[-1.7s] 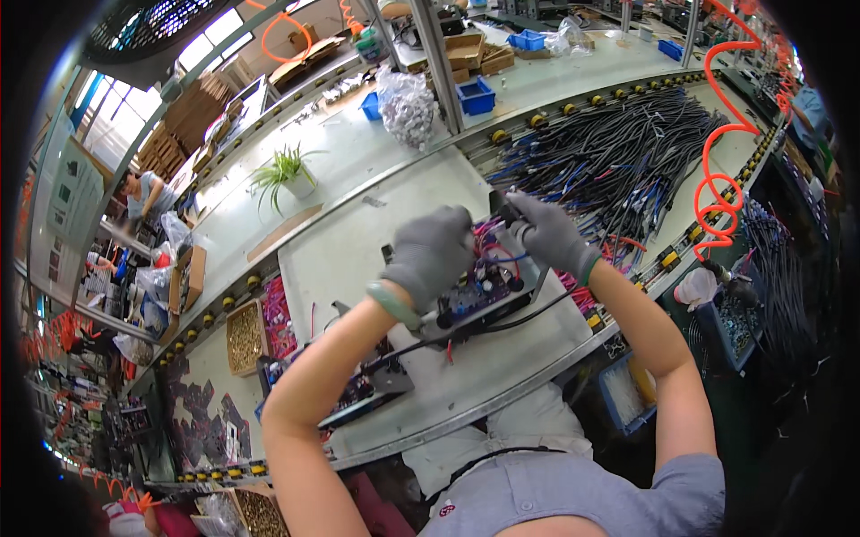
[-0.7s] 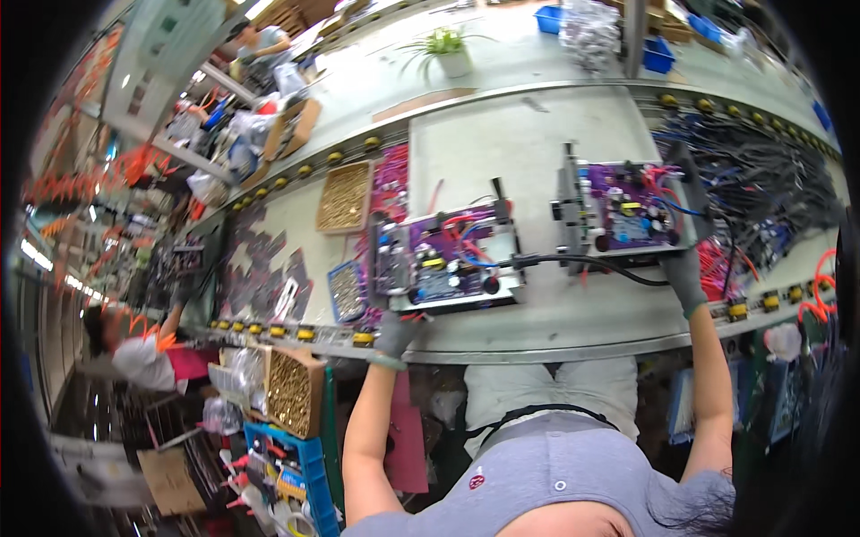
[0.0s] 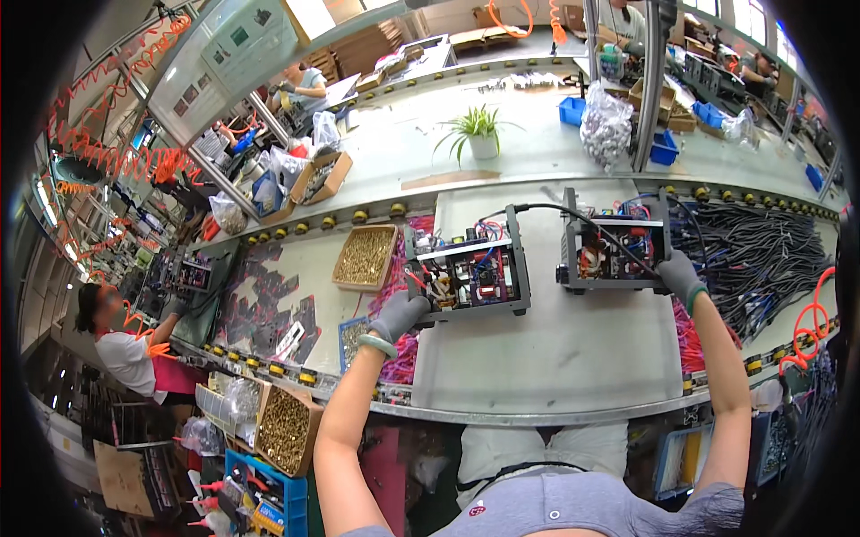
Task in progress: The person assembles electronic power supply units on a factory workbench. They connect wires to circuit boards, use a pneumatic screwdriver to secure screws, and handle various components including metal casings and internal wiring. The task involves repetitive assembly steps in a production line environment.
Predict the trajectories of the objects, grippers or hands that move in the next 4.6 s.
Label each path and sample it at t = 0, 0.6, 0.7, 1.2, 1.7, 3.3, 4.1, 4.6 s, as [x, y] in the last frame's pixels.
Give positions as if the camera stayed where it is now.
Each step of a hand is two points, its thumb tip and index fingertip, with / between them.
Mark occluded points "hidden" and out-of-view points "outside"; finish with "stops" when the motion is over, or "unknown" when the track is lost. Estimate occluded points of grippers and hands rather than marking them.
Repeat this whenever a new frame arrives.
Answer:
power supply unit in gray metal chassis: [470, 275] [489, 287] [497, 304] [485, 329] stops
power supply unit in gray metal chassis: [615, 244] [614, 267] [618, 280] [616, 300] stops
pneumatic screwdriver: hidden hidden hidden hidden hidden hidden [605, 402] [612, 386]
left hand: [427, 303]/[430, 314] [444, 305]/[440, 310] [448, 317]/[446, 320] [304, 423]/[294, 406] [288, 421]/[283, 414] [550, 400]/[562, 402] [542, 402]/[554, 416] [538, 399]/[555, 414]
right hand: [659, 267]/[654, 264] [659, 256]/[659, 231] [677, 277]/[674, 252] [714, 305]/[715, 279] [802, 373]/[813, 354] unknown

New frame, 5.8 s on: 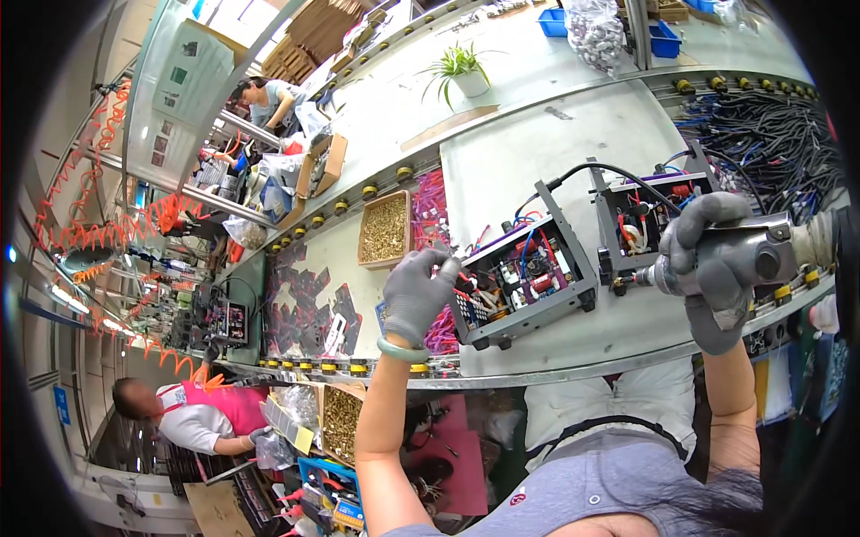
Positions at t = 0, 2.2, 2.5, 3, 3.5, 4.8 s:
pneumatic screwdriver: [739, 255] [529, 197] [457, 213] [501, 296] [521, 320] [602, 265]
handful of brass screws: hidden hidden hidden [469, 385] [499, 378] hidden
left hand: [453, 262]/[447, 261] [490, 284]/[489, 278] [475, 268]/[477, 265] [452, 362]/[469, 348] [479, 343]/[504, 333] [475, 300]/[466, 302]
right hand: [711, 284]/[705, 193] [483, 235]/[482, 205] [443, 247]/[438, 218] [501, 283]/[473, 247] [558, 315]/[497, 253] [651, 250]/[595, 187]

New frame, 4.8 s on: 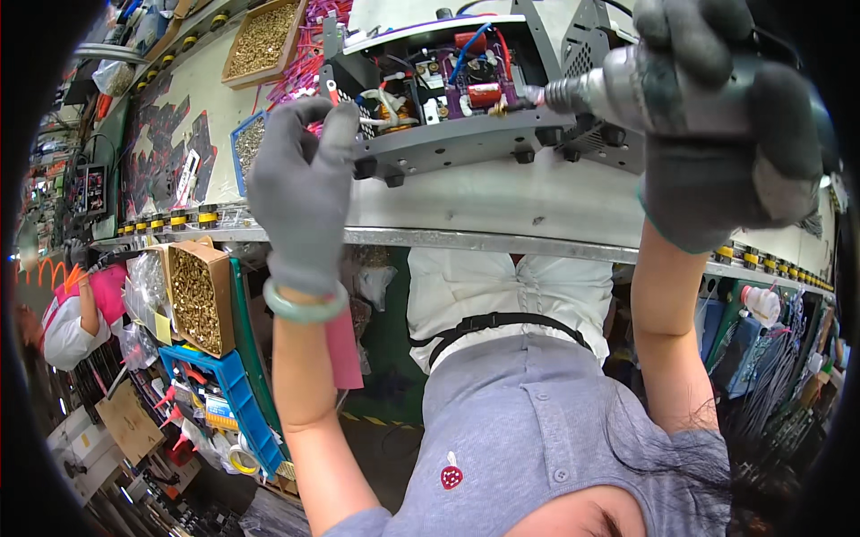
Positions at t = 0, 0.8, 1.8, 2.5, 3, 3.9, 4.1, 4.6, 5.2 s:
pneumatic screwdriver: [672, 91] [771, 102] [651, 48] [403, 30] outside [797, 291] [806, 307] [736, 198] [723, 108]
left hand: [366, 104]/[348, 112] [401, 86]/[377, 84] [411, 129]/[403, 137] [403, 128]/[402, 113] [310, 78]/[325, 63] [611, 170]/[624, 198] [627, 154]/[636, 191] [600, 108]/[595, 175] [643, 74]/[631, 80]

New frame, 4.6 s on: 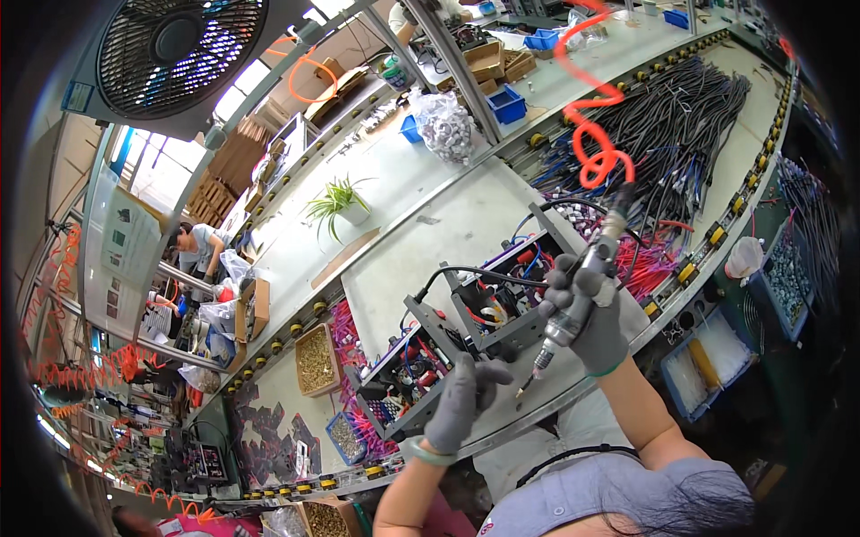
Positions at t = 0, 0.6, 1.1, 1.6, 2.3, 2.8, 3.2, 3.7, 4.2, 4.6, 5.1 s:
pneumatic screwdriver: [578, 302] [551, 236] [553, 240] [552, 241] [540, 206] [440, 220] [447, 198] [586, 197] [622, 226] [610, 227] [635, 230]
left hand: [466, 350]/[505, 371] [501, 278]/[505, 283] [494, 302]/[490, 292] [495, 295]/[489, 296] [488, 294]/[490, 292] [446, 277]/[452, 279] [434, 340]/[446, 317] [499, 315]/[520, 311] [508, 298]/[532, 303] [514, 314]/[548, 324] [457, 324]/[462, 315]
right hand: [578, 275]/[563, 261] [545, 217]/[530, 219] [548, 217]/[532, 217] [546, 218]/[532, 215] [505, 221]/[511, 197] [437, 248]/[437, 227] [438, 242]/[448, 220] [543, 197]/[556, 177] [628, 212]/[596, 186] [624, 227]/[590, 208] [628, 245]/[599, 191]

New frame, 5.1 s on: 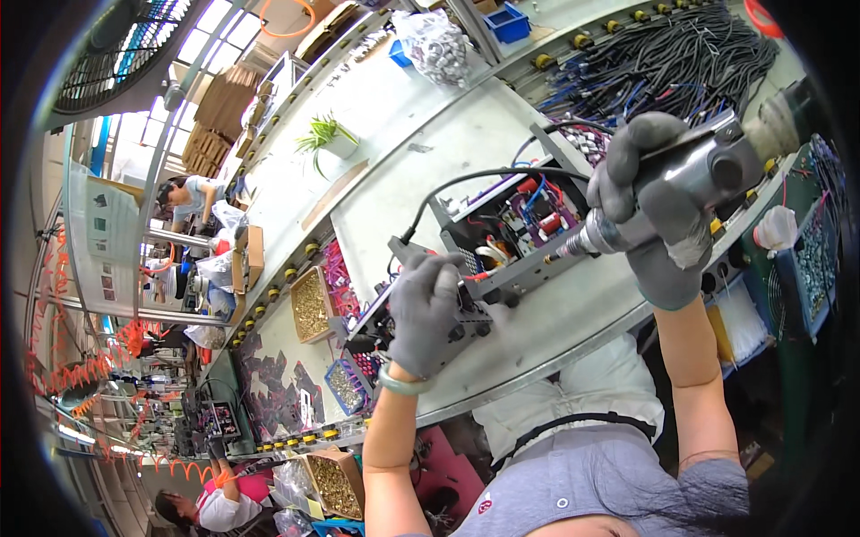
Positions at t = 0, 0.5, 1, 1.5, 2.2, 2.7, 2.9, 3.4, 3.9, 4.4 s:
pneumatic screwdriver: [685, 181] [655, 174] [660, 165] [644, 157] [632, 157] [585, 197] [541, 218] [475, 202] [477, 229] [477, 229]
left hand: [450, 270]/[457, 259] [509, 250]/[504, 244] [508, 256]/[501, 251] [495, 274]/[490, 269] [492, 283]/[487, 281] [501, 273]/[495, 272] [505, 272]/[503, 266] [511, 257]/[510, 236] [467, 306]/[496, 290] [516, 342]/[528, 326]
right hand: [677, 203]/[637, 119] [637, 185]/[613, 119] [633, 170]/[621, 117] [629, 172]/[606, 126] [611, 186]/[598, 133] [539, 221]/[542, 174] [492, 246]/[495, 203] [453, 253]/[441, 205] [547, 270]/[548, 198] [595, 306]/[588, 291]

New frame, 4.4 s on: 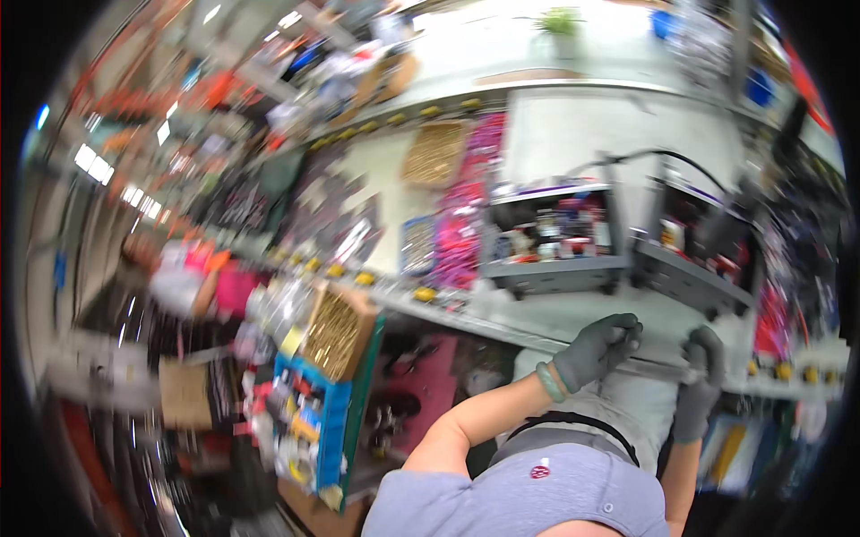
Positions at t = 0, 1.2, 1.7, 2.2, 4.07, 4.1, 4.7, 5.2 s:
gray work glove: hidden [679, 404] [708, 376] [748, 365] [746, 374] [746, 377] stops
left hand: [614, 323]/[629, 317] [713, 393]/[727, 364] [752, 373]/[762, 367] [669, 420]/[666, 404] [646, 426]/[654, 418] [638, 440]/[646, 435] [629, 465]/[637, 463] [622, 466]/[632, 463]
right hand: [693, 345]/[695, 329] [726, 361]/[748, 332] [780, 325]/[777, 323] [803, 324]/[800, 322] [793, 346]/[781, 344] [793, 347]/[781, 344] [791, 356]/[785, 350] [788, 349]/[780, 345]

